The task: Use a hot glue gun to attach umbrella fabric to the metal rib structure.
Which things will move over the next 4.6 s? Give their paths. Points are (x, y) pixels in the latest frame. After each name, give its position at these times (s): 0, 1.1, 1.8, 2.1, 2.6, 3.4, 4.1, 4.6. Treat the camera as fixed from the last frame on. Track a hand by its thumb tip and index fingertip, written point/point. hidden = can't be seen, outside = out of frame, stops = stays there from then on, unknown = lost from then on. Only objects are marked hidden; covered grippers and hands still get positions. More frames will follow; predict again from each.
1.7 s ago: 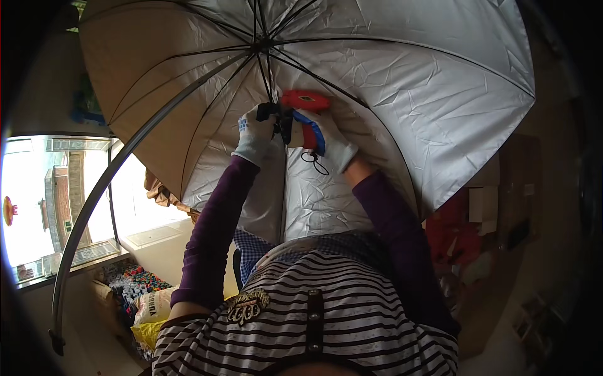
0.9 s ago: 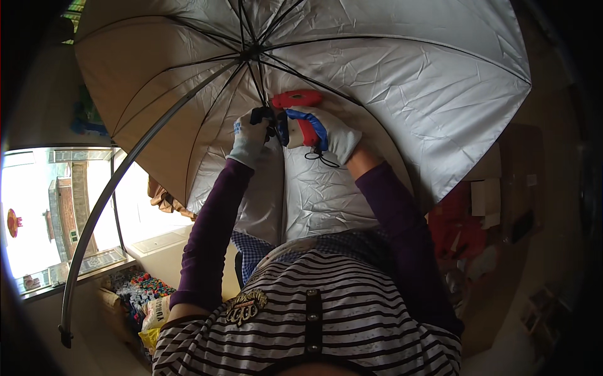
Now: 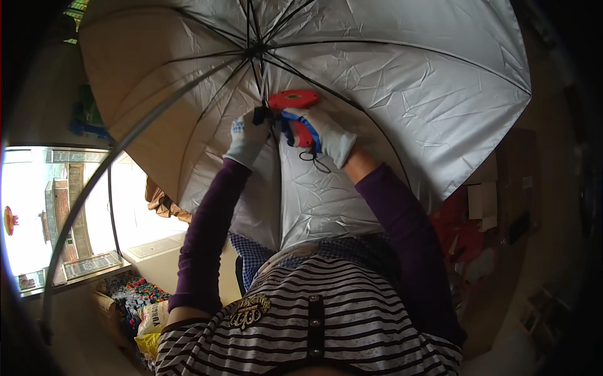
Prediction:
open silver umbrella: (297, 81) (283, 61) (286, 66) (286, 61) (288, 65) stops
red tagging gun with yellow label: (295, 104) (310, 110) (293, 98) (287, 84) (282, 91) (289, 87) stops
left hand: (268, 117)/(267, 114) (271, 112)/(260, 97) (265, 117)/(254, 103) (262, 100)/(257, 95) (258, 99)/(257, 95) (257, 101)/(258, 97) (255, 103)/(255, 98) (254, 105)/(254, 104)
right hand: (287, 108)/(282, 115) (297, 122)/(301, 113) (286, 109)/(288, 105) (273, 93)/(275, 92) (270, 101)/(269, 101) (283, 88)/(275, 91) (287, 87)/(275, 92) (284, 92)/(275, 97)

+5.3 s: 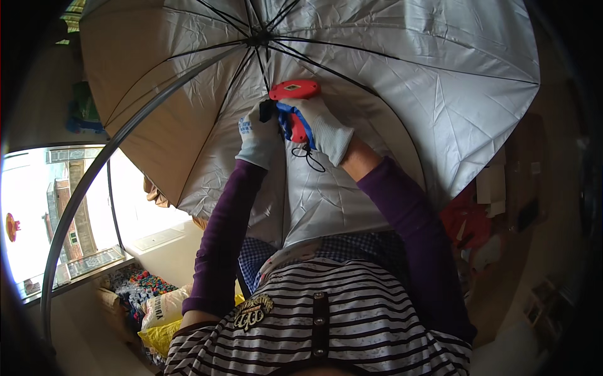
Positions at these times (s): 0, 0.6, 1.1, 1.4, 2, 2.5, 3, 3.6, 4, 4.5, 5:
open silver umbrella: (297, 71) (294, 62) (306, 73) (303, 73) (308, 74) (308, 69) (310, 68) (312, 67) (310, 67) (302, 60) (307, 68)
red tagging gun with yellow label: (295, 95) (334, 134) (344, 134) (385, 93) (323, 110) (309, 99) (314, 96) (315, 90) (310, 88) (322, 92) (314, 124)
left hand: (272, 110)/(271, 104) (237, 86)/(229, 79) (317, 136)/(297, 114) (306, 135)/(288, 119) (294, 124)/(287, 113) (282, 101)/(279, 94) (285, 100)/(283, 94) (283, 102)/(287, 98) (285, 101)/(285, 95) (282, 95)/(278, 89) (231, 84)/(216, 73)
right hand: (282, 101)/(279, 102) (323, 145)/(319, 135) (330, 144)/(330, 133) (364, 95)/(367, 87) (315, 119)/(314, 114) (300, 104)/(299, 104) (307, 101)/(302, 94) (312, 94)/(306, 103) (304, 88)/(300, 96) (317, 93)/(307, 97) (307, 145)/(301, 133)

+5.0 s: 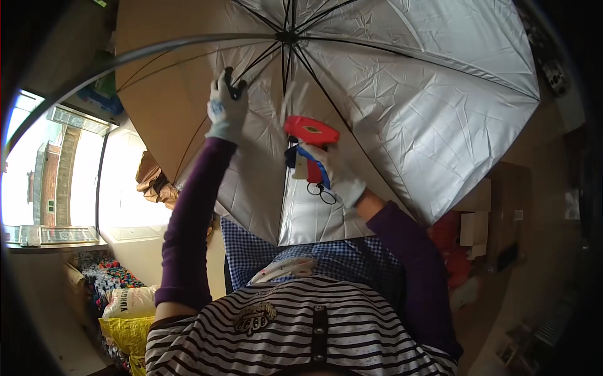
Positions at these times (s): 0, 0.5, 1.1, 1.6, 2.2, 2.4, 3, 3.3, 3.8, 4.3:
open silver umbrella: (316, 83) (312, 92) (318, 87) (317, 89) (318, 88) (318, 90) (313, 86) (313, 89) (313, 122) (330, 123)
red tagging gun with yellow label: (312, 135) (372, 110) (311, 111) (318, 110) (321, 110) (319, 110) (315, 106) (325, 111) (435, 216) (436, 281)
left hand: (243, 82)/(232, 69) (293, 132)/(286, 125) (284, 119)/(287, 113) (284, 117)/(287, 114) (286, 118)/(289, 119) (287, 119)/(287, 118) (288, 123)/(292, 120) (285, 122)/(289, 118) (299, 153)/(280, 136) (313, 148)/(306, 134)
right hand: (301, 154)/(297, 142) (356, 110)/(360, 101) (299, 119)/(299, 117) (316, 110)/(309, 113) (317, 112)/(303, 116) (314, 116)/(301, 118) (310, 108)/(301, 113) (321, 115)/(310, 119) (431, 229)/(410, 212) (437, 269)/(437, 269)

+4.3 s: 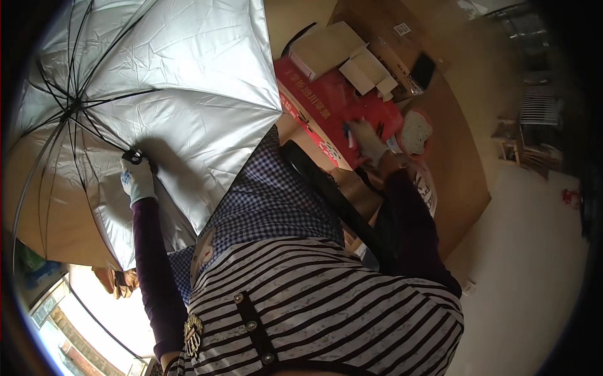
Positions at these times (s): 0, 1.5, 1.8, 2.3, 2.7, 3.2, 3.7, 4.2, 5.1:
open silver umbrella: (137, 127) (124, 143) (121, 135) (117, 137) (119, 135) (122, 133) (115, 130) (100, 146) (118, 136)
red tagging gun with gray label: hidden hidden (353, 18) (136, 151) (141, 167) (143, 160) (134, 161) (126, 132) (132, 154)
left hand: (143, 157)/(131, 154) (131, 177)/(120, 179) (135, 169)/(123, 172) (111, 159)/(111, 165) (111, 158)/(113, 160) (113, 157)/(118, 159) (110, 162)/(114, 166) (78, 160)/(66, 167) (106, 157)/(109, 154)
right hand: (343, 128)/(345, 128) (336, 118)/(334, 123) (306, 48)/(309, 30) (132, 163)/(135, 166) (139, 185)/(142, 184) (138, 172)/(140, 174) (131, 170)/(132, 176) (121, 148)/(123, 151) (130, 171)/(135, 172)

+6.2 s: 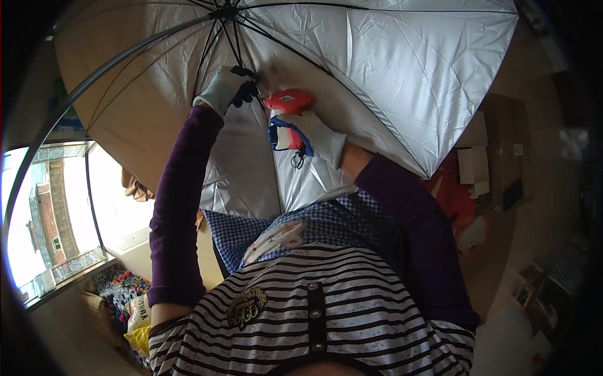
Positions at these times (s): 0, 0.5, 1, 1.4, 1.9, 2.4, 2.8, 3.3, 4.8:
open silver umbrella: (278, 70) (274, 70) (281, 65) (255, 67) (293, 71) (295, 74) (290, 74) (292, 67) (285, 64)
red tagging gun with gray label: (288, 106) (288, 105) (291, 104) (289, 72) (292, 99) (289, 114) (290, 109) (294, 108) (298, 95)
left hand: (254, 76)/(258, 78) (253, 76)/(259, 79) (255, 77)/(261, 79) (186, 68)/(179, 58) (266, 77)/(261, 83) (262, 81)/(264, 85) (262, 82)/(263, 88) (258, 76)/(261, 81) (259, 68)/(257, 75)
right hand: (280, 122)/(279, 116) (284, 119)/(278, 113) (279, 110)/(275, 116) (279, 84)/(276, 78) (281, 110)/(281, 116) (275, 125)/(275, 125) (282, 118)/(280, 119) (283, 113)/(277, 119) (286, 108)/(289, 108)

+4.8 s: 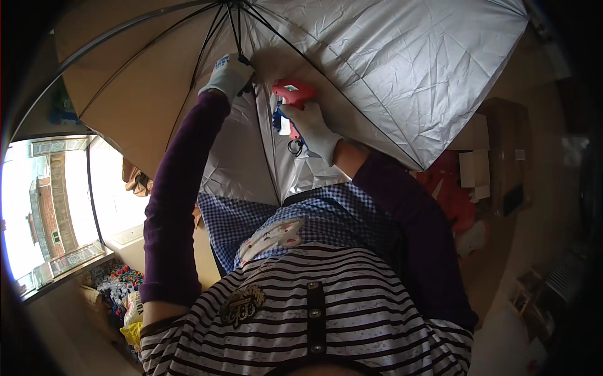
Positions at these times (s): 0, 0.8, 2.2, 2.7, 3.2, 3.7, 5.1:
open silver umbrella: (281, 64) (282, 61) (253, 52) (278, 53) (279, 58) (279, 55) (289, 59)
red tagging gun with gray label: (293, 94) (284, 97) (284, 73) (293, 82) (284, 93) (291, 88) (283, 98)
left hand: (254, 67)/(252, 75) (261, 67)/(261, 77) (196, 61)/(188, 54) (262, 61)/(252, 65) (258, 63)/(260, 67) (261, 64)/(264, 68) (260, 65)/(256, 74)
right hand: (281, 107)/(284, 107) (272, 112)/(274, 115) (271, 86)/(270, 85) (284, 96)/(285, 98) (274, 106)/(275, 109) (281, 102)/(279, 95) (268, 108)/(271, 113)

